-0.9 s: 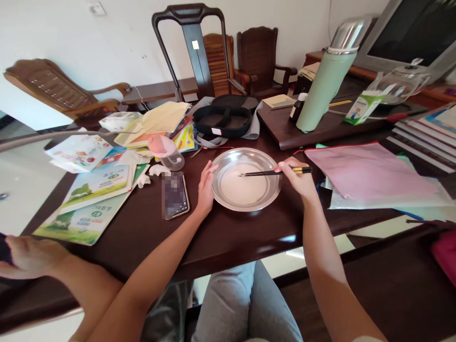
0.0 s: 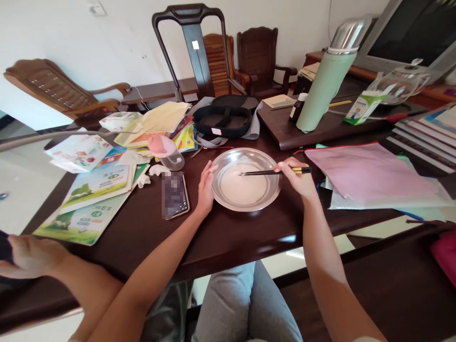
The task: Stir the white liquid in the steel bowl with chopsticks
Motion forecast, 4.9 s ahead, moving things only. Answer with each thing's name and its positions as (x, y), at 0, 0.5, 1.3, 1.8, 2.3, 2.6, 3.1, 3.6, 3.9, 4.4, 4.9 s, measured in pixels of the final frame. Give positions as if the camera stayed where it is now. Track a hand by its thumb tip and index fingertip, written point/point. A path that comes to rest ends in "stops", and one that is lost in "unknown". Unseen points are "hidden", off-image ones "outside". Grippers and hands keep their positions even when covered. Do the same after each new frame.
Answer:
black chopsticks with gold bands: (276, 172) (283, 171) (270, 174) (273, 174) (279, 169) (274, 173) (274, 179) (269, 179) (286, 175) (280, 178) (269, 179)
right hand: (278, 162)/(275, 174) (285, 159)/(281, 173) (271, 168)/(270, 176) (275, 166)/(271, 175) (279, 160)/(274, 170) (277, 162)/(271, 174) (277, 163)/(275, 178) (272, 170)/(269, 180) (289, 157)/(286, 175) (279, 163)/(278, 178) (271, 169)/(269, 179)

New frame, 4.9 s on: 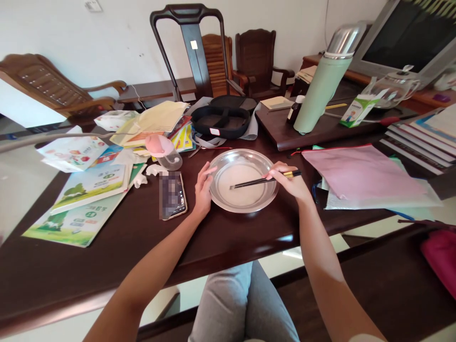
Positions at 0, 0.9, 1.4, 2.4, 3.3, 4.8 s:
black chopsticks with gold bands: (266, 180) (265, 179) (268, 174) (284, 173) (283, 174) (265, 179)
right hand: (269, 170)/(267, 180) (268, 171)/(265, 180) (270, 168)/(267, 176) (286, 158)/(278, 174) (286, 158)/(282, 176) (266, 172)/(264, 180)

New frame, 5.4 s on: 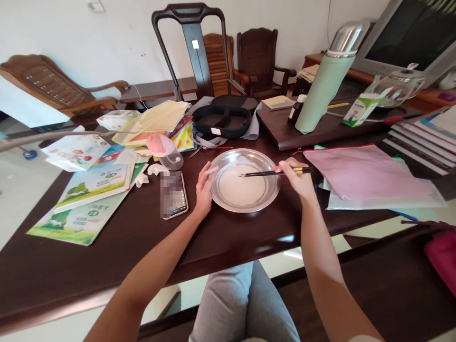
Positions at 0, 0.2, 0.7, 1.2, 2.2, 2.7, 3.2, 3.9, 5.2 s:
black chopsticks with gold bands: (277, 173) (275, 181) (270, 182) (266, 179) (273, 173) (280, 171) (283, 173) (267, 178) (267, 180)
right hand: (280, 162)/(275, 174) (275, 167)/(273, 182) (272, 170)/(270, 182) (269, 172)/(266, 180) (275, 164)/(272, 174) (282, 160)/(277, 173) (286, 158)/(281, 175) (269, 172)/(266, 180) (269, 172)/(267, 181)

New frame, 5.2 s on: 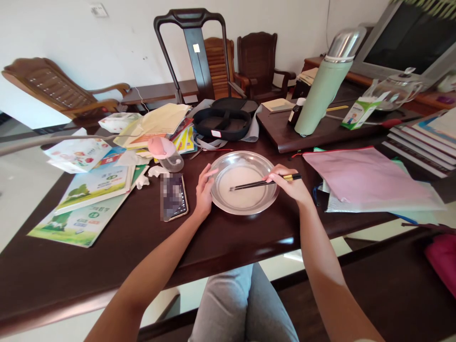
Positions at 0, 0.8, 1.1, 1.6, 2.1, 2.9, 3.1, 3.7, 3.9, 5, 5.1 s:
black chopsticks with gold bands: (266, 182) (267, 183) (282, 178) (278, 180) (270, 182) (281, 180) (267, 179) (284, 176) (268, 181) (280, 175) (282, 179)
right hand: (269, 174)/(267, 183) (270, 172)/(268, 183) (283, 162)/(279, 179) (279, 165)/(277, 180) (273, 171)/(270, 183) (283, 164)/(278, 180) (269, 173)/(266, 180) (283, 163)/(279, 178) (270, 172)/(267, 181) (281, 162)/(277, 176) (283, 163)/(279, 180)

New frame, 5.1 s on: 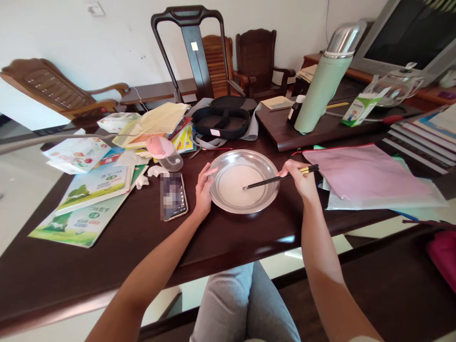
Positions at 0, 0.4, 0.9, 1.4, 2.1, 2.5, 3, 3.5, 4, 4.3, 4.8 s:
black chopsticks with gold bands: (281, 178) (286, 174) (283, 178) (279, 179) (273, 174) (269, 174) (277, 173) (284, 173) (286, 175) (273, 174) (280, 172)
right hand: (282, 161)/(279, 178) (287, 159)/(282, 176) (284, 161)/(282, 178) (279, 164)/(277, 180) (275, 165)/(271, 176) (271, 169)/(268, 177) (279, 163)/(274, 175) (285, 158)/(281, 175) (287, 160)/(283, 177) (275, 166)/(271, 175) (281, 161)/(277, 175)

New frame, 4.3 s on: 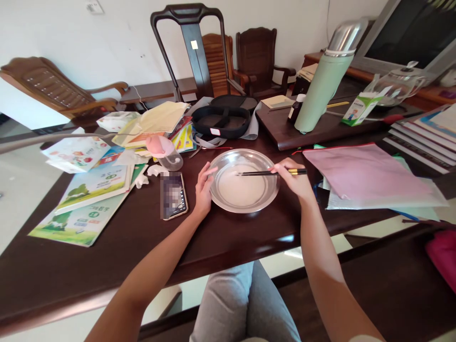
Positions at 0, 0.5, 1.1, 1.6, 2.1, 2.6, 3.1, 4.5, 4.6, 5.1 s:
black chopsticks with gold bands: (273, 173) (280, 172) (275, 179) (269, 181) (267, 178) (269, 175) (276, 173) (284, 173) (283, 177) (274, 180)
right hand: (275, 165)/(271, 175) (281, 160)/(277, 174) (277, 165)/(273, 179) (271, 169)/(268, 181) (270, 170)/(266, 178) (271, 167)/(268, 177) (278, 162)/(275, 174) (285, 159)/(281, 175) (284, 161)/(280, 177) (276, 166)/(273, 179)

